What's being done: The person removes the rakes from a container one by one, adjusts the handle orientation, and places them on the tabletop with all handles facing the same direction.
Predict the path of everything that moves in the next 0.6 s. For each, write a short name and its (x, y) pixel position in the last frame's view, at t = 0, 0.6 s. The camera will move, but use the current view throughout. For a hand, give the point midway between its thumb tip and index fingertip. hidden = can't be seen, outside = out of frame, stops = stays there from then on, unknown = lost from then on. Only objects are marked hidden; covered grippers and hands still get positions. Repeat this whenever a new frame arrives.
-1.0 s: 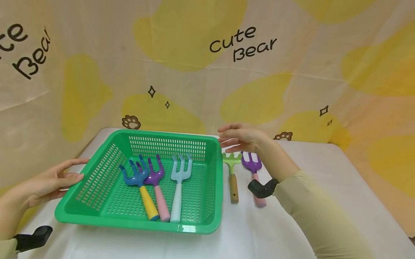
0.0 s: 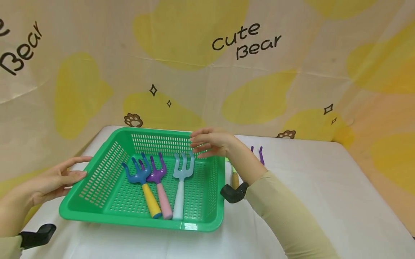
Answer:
right hand: (188, 140) (178, 147)

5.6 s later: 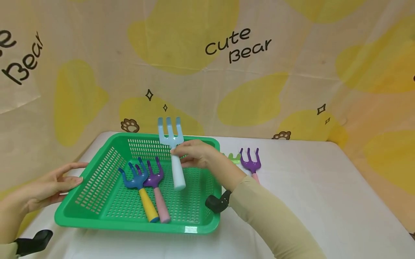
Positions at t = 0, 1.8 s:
light blue toy rake: (174, 153) (204, 146)
right hand: (169, 154) (199, 147)

